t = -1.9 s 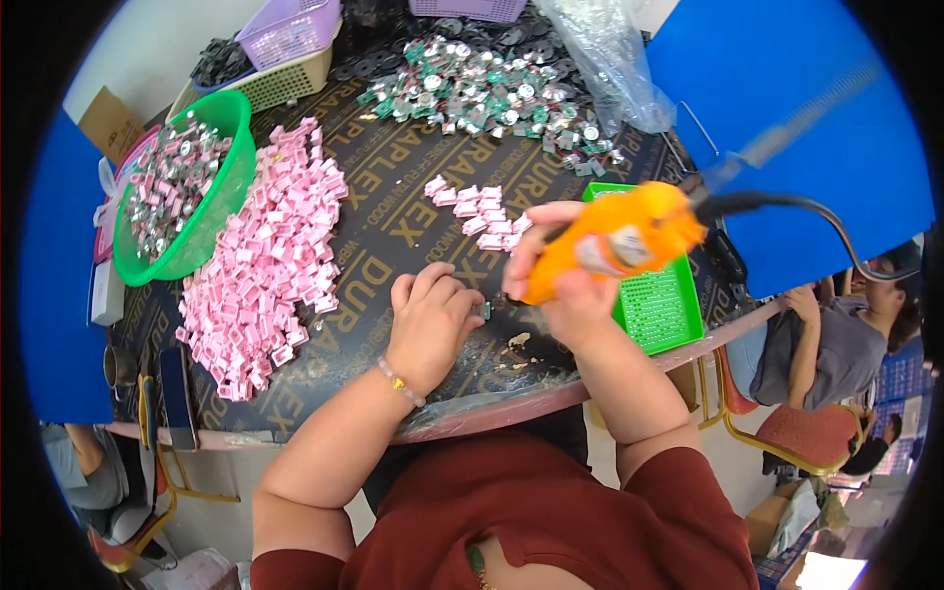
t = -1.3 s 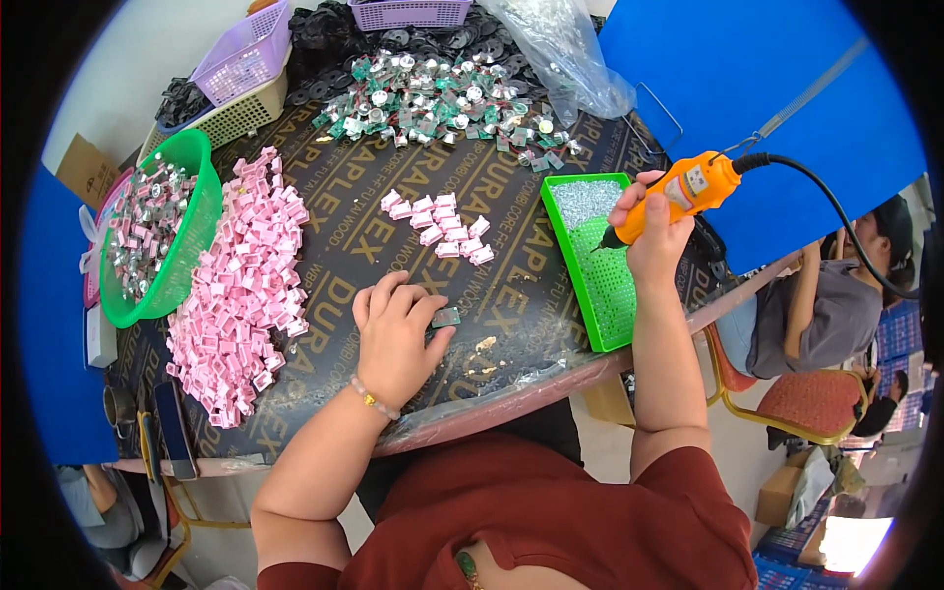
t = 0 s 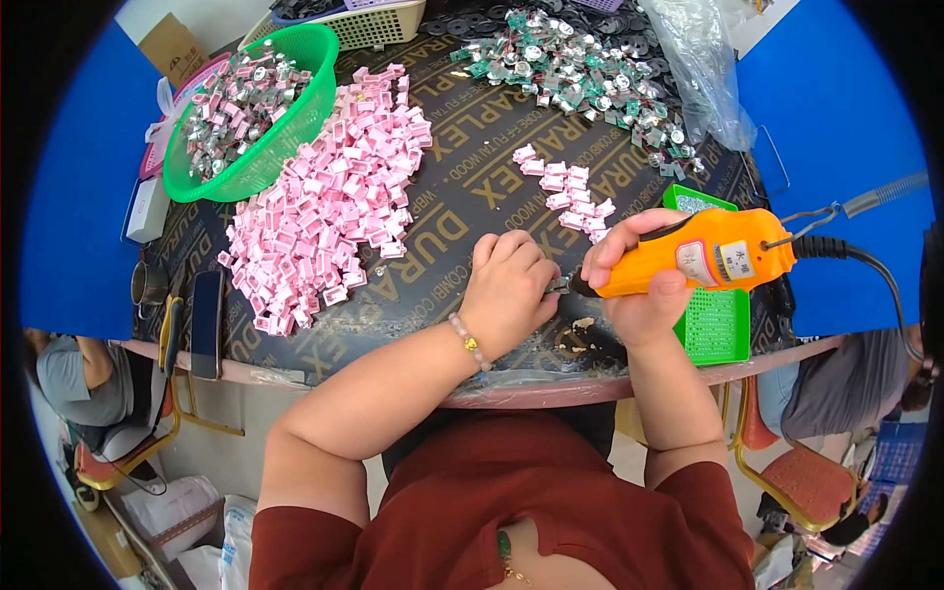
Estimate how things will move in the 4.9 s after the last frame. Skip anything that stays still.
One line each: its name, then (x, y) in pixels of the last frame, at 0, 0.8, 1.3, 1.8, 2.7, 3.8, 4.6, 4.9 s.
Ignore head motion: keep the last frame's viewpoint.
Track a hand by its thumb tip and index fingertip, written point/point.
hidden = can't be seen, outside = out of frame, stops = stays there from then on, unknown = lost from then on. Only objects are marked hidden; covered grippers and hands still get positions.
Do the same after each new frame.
orange electric screwdriver: (687, 255) (665, 253) (803, 364) (814, 354) (800, 273) (790, 323) (729, 267) (721, 270)
pink plastic housing: hidden hidden hidden (518, 166) (537, 285) stops
small green circuit board with wired disc: hidden hidden hidden hidden hidden (499, 255) (503, 283) (533, 282)
left hand: (550, 297)/(553, 278) (558, 295)/(552, 278) (360, 71)/(342, 28) (518, 167)/(515, 159) (595, 155)/(603, 141) (486, 263)/(481, 238) (537, 252)/(534, 243) (540, 252)/(540, 247)
right hand: (676, 279)/(636, 217) (634, 273)/(616, 224) (814, 393)/(802, 312) (815, 375)/(806, 310) (786, 261)/(783, 243) (795, 358)/(771, 274) (737, 293)/(691, 218) (731, 300)/(692, 225)

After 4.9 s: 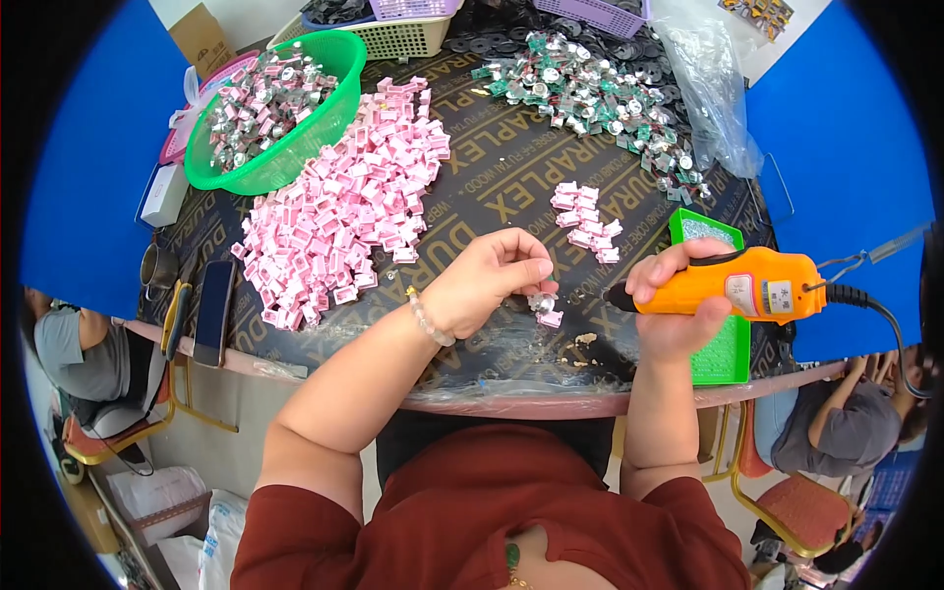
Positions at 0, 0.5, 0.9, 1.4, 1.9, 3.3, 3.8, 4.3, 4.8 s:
orange electric screwdriver: (721, 286) (722, 290) (721, 286) (720, 286) (721, 286) (670, 251) (655, 250) (681, 244) (738, 263)
small green circuit board with wired disc: (540, 295) (504, 305) (545, 292) (541, 295) (538, 295) (545, 300) (544, 300) (542, 299) (545, 287)
left hand: (548, 266)/(548, 262) (542, 274)/(541, 269) (537, 297)/(543, 280) (533, 301)/(541, 282) (534, 301)/(537, 285) (534, 307)/(535, 293) (535, 308)/(536, 294) (533, 306)/(535, 292) (541, 298)/(546, 278)
right hand: (730, 313)/(694, 243) (739, 318)/(696, 247) (735, 314)/(693, 246) (733, 314)/(690, 243) (731, 313)/(688, 244) (636, 275)/(618, 218) (616, 272)/(597, 228) (646, 261)/(615, 209) unknown

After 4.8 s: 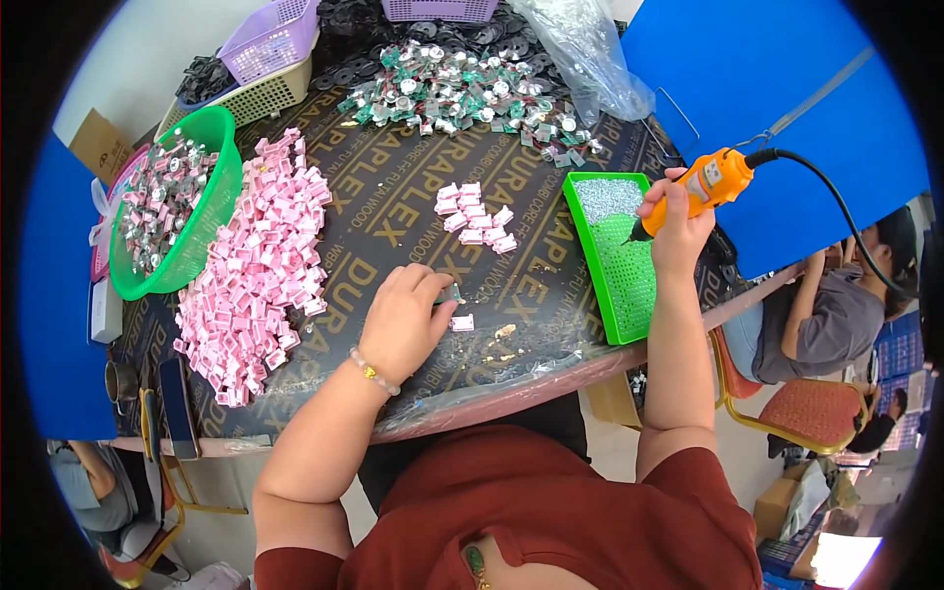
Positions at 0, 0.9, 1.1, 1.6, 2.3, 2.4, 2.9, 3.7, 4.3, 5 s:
orange electric screwdriver: (616, 216) (721, 216) (645, 222) (523, 230) (541, 228) (609, 235) (726, 277) (719, 247) stops
small green circuit board with wired disc: (450, 295) (450, 296) (451, 296) (452, 296) (451, 291) (401, 254) hidden hidden hidden hidden
left hand: (449, 306)/(447, 286) (444, 307)/(441, 291) (446, 307)/(444, 291) (450, 309)/(445, 296) (440, 300)/(433, 292) (385, 263)/(379, 254) (461, 236)/(458, 218) (489, 242)/(486, 229) (554, 161)/(557, 161) (390, 157)/(385, 151)

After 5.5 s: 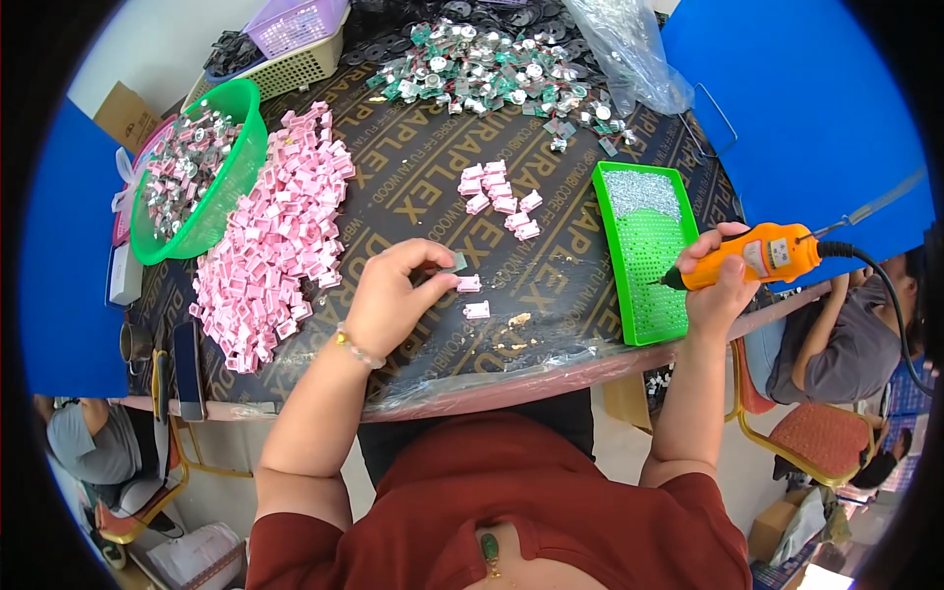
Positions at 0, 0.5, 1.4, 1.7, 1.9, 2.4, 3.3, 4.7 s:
orange electric screwdriver: (746, 258) (762, 272) (584, 212) (576, 206) (577, 206) (548, 197) (734, 201) (538, 220)
small green circuit board with wired disc: (456, 261) (471, 283) (472, 282) (472, 283) (472, 283) (473, 283) (469, 274) (477, 275)
left hand: (453, 280)/(446, 265) (467, 295)/(468, 282) (467, 290)/(467, 275) (466, 291)/(464, 279) (467, 293)/(463, 279) (469, 292)/(466, 279) (467, 288)/(466, 262) (471, 289)/(468, 272)
right hand: (736, 259)/(726, 227) (763, 278)/(750, 230) (548, 241)/(531, 185) (545, 233)/(526, 180) (546, 231)/(526, 179) (490, 229)/(486, 194) (718, 187)/(713, 180) (501, 252)/(492, 200)

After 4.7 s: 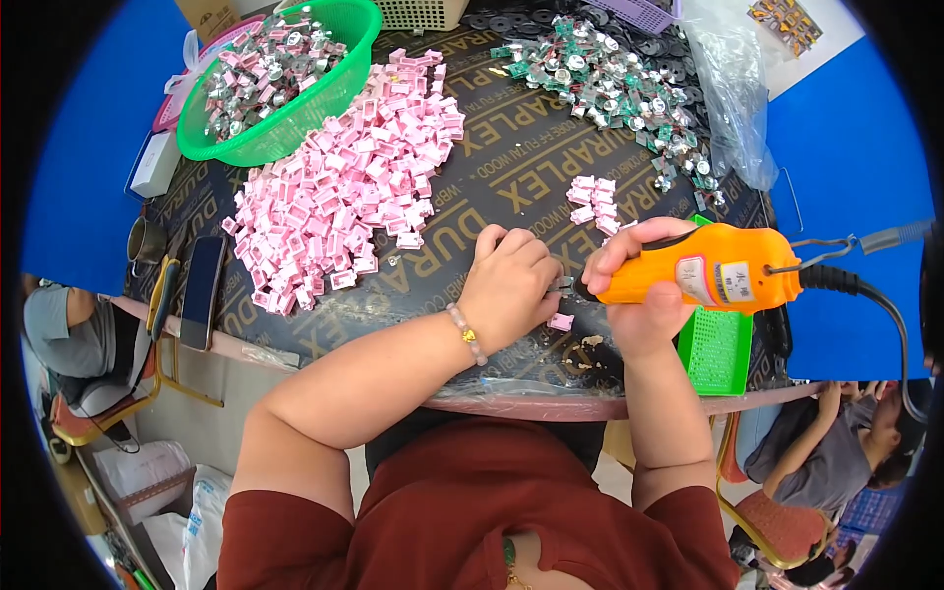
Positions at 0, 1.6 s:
right hand: (665, 289)/(640, 227) (693, 306)/(659, 234)

